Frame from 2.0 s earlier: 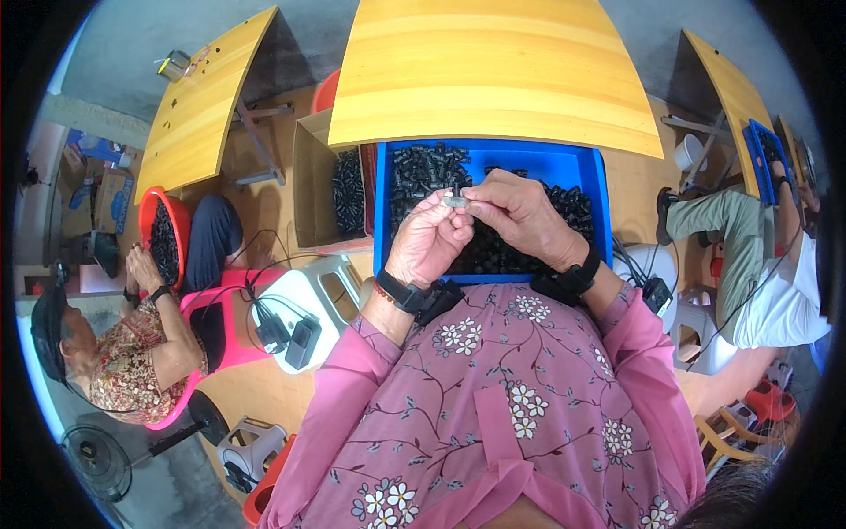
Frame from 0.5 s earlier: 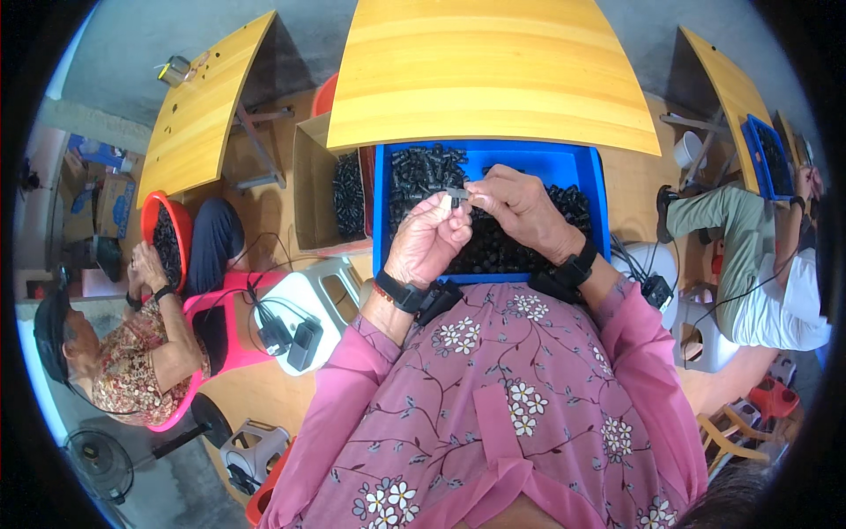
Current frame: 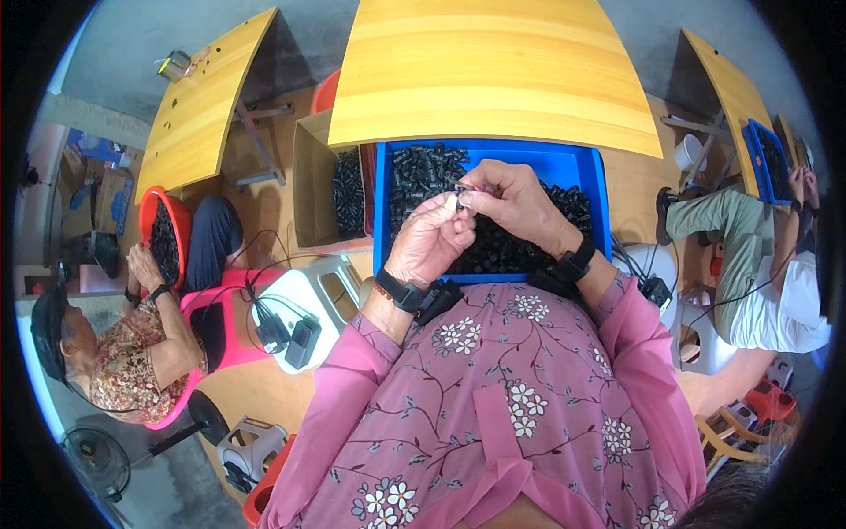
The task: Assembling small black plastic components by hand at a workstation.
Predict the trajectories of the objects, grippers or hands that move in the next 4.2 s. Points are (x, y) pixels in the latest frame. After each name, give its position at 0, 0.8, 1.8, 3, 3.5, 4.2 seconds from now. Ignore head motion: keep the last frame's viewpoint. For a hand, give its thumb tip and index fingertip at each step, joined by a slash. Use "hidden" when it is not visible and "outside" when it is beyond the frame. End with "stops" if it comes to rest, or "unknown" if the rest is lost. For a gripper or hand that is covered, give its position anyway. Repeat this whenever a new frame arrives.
small knife with pink handle: (473, 188) (462, 171) (476, 188) (461, 195) stops
left hand: (452, 199)/(463, 195) (330, 180)/(321, 179) (451, 195)/(456, 194) (445, 196)/(447, 186) stops
right hand: (469, 196)/(466, 191) (459, 180)/(460, 167) (475, 200)/(477, 190) (473, 200)/(466, 188) stops

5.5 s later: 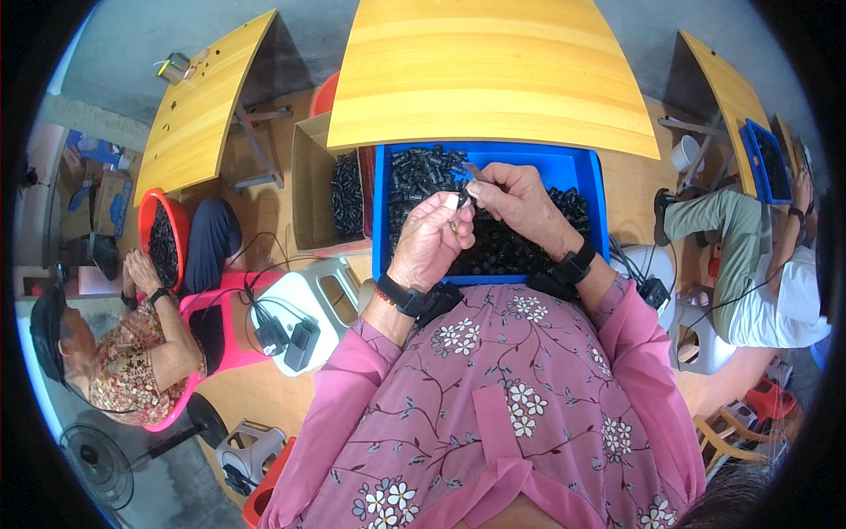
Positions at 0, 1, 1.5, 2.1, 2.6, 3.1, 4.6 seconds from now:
small knife with pink handle: (478, 176) (466, 179) (480, 168) (473, 192) (473, 176) (475, 177) (459, 205)
small black plastic component: hidden hidden (465, 178) (452, 192) (460, 203) (468, 203) (452, 192)
left hand: (449, 197)/(458, 201) (376, 179)/(371, 166) (418, 184)/(417, 174) (440, 189)/(446, 188) (449, 198)/(458, 200) (454, 198)/(462, 201) (445, 198)/(451, 193)
right hand: (475, 189)/(478, 198) (468, 189)/(468, 176) (470, 180)/(472, 172) (463, 200)/(465, 191) (466, 192)/(462, 189) (469, 192)/(468, 188) (471, 209)/(463, 193)

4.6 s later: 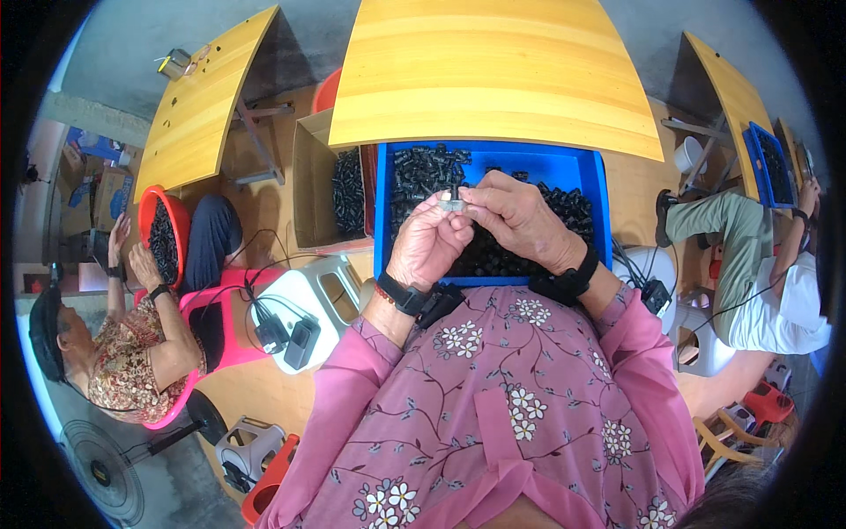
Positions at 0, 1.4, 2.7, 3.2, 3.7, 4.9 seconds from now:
left hand: (447, 199)/(453, 193) (446, 193)/(449, 191) (448, 199)/(456, 197) (451, 204)/(459, 197) (432, 189)/(440, 191) (371, 174)/(369, 164)
right hand: (474, 211)/(466, 194) (472, 206)/(465, 193) (477, 206)/(467, 193) (480, 204)/(473, 195) (481, 198)/(476, 187) (461, 215)/(446, 206)

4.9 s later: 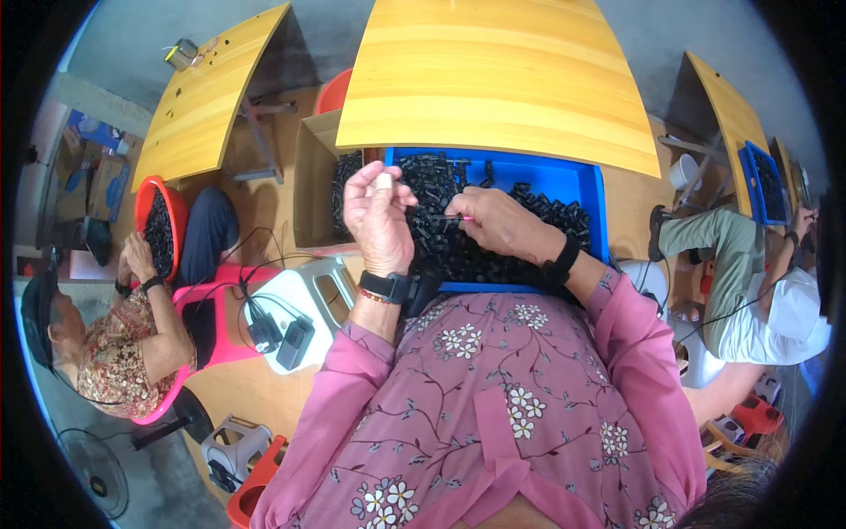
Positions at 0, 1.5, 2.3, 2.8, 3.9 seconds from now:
small knife with pink handle: (457, 217) (491, 189) (467, 208) stops
small black plastic component: hidden (475, 208) (463, 198) stops
left hand: (380, 176)/(378, 166) (461, 205)/(465, 203) (452, 208)/(456, 197) stops
right hand: (465, 221)/(450, 211) (484, 204)/(480, 195) (481, 213)/(476, 199) stops

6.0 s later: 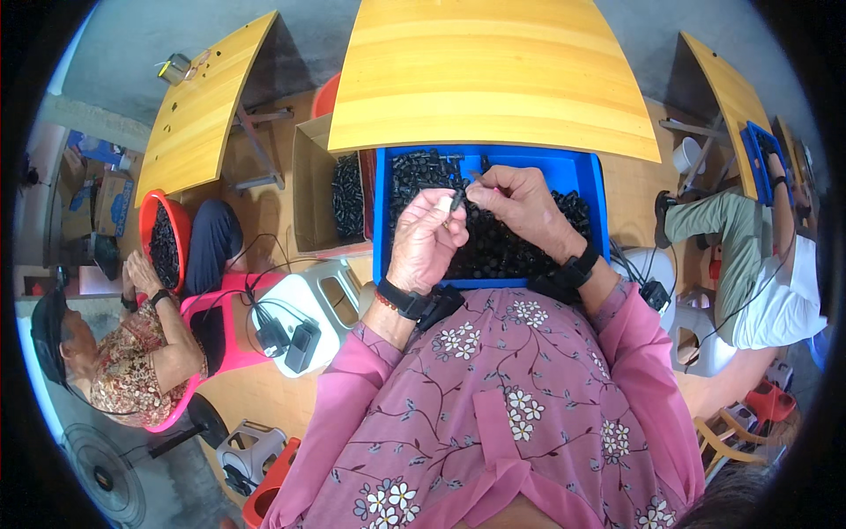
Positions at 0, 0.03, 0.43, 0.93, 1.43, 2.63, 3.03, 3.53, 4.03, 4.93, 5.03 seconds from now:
small knife with pink handle: (480, 179) (484, 175) (486, 169) (473, 169) (464, 161) (472, 187) (468, 182) (471, 181) (459, 197) (453, 206) (452, 209)
small black plastic component: (457, 200) (451, 198) (342, 179) (318, 193) hidden hidden hidden hidden hidden hidden hidden
left hand: (443, 199)/(448, 197) (439, 197)/(444, 196) (337, 186)/(335, 179) (319, 197)/(312, 190) (324, 188)/(316, 182) (440, 193)/(453, 190) (440, 194)/(445, 203) (444, 201)/(452, 201) (437, 200)/(443, 192) stops
right hand: (475, 194)/(477, 191) (477, 192)/(479, 190) (492, 177)/(493, 165) (481, 177)/(477, 166) (472, 180)/(472, 168) (460, 203)/(463, 192) (459, 199)/(460, 195) (465, 197)/(458, 195) (472, 198)/(465, 191) (469, 211)/(460, 199) (467, 213)/(459, 200)

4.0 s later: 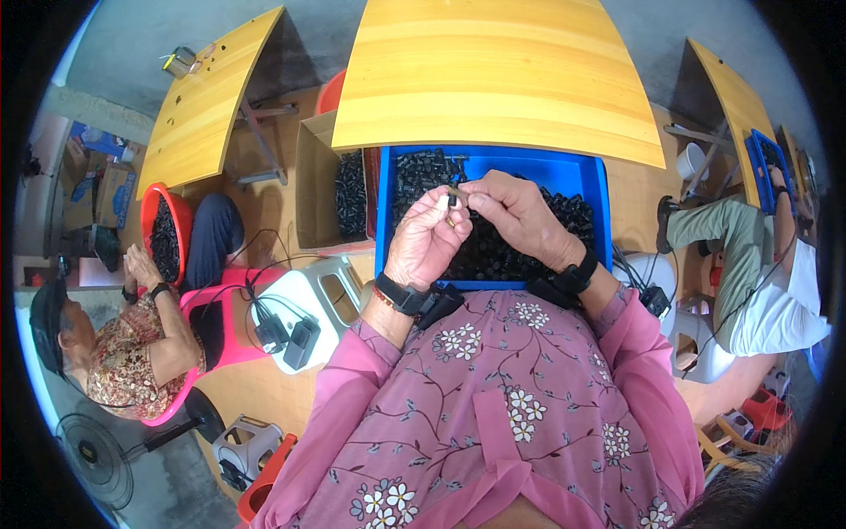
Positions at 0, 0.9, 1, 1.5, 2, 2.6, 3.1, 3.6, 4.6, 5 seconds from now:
small knife with pink handle: (463, 194) (457, 203) (456, 206) (456, 204) (472, 184) (480, 173) (474, 181) (498, 169) (471, 183) (480, 196)
small black plastic component: (452, 198) (451, 193) (451, 194) (449, 192) (454, 198) (461, 203) (464, 209) (373, 173) hidden hidden
left hand: (441, 197)/(447, 190) (441, 200)/(448, 197) (442, 200)/(446, 196) (441, 198)/(446, 196) (444, 200)/(448, 197) (451, 202)/(461, 203) (451, 201)/(462, 200) (360, 175)/(369, 175) (368, 173)/(371, 163) (452, 191)/(458, 189)
right hand: (477, 196)/(469, 189) (473, 209)/(464, 196) (471, 211)/(463, 197) (471, 210)/(462, 196) (476, 198)/(471, 181) (475, 189)/(469, 189) (469, 197)/(465, 193) (493, 177)/(491, 170) (472, 190)/(472, 182) (476, 201)/(478, 190)

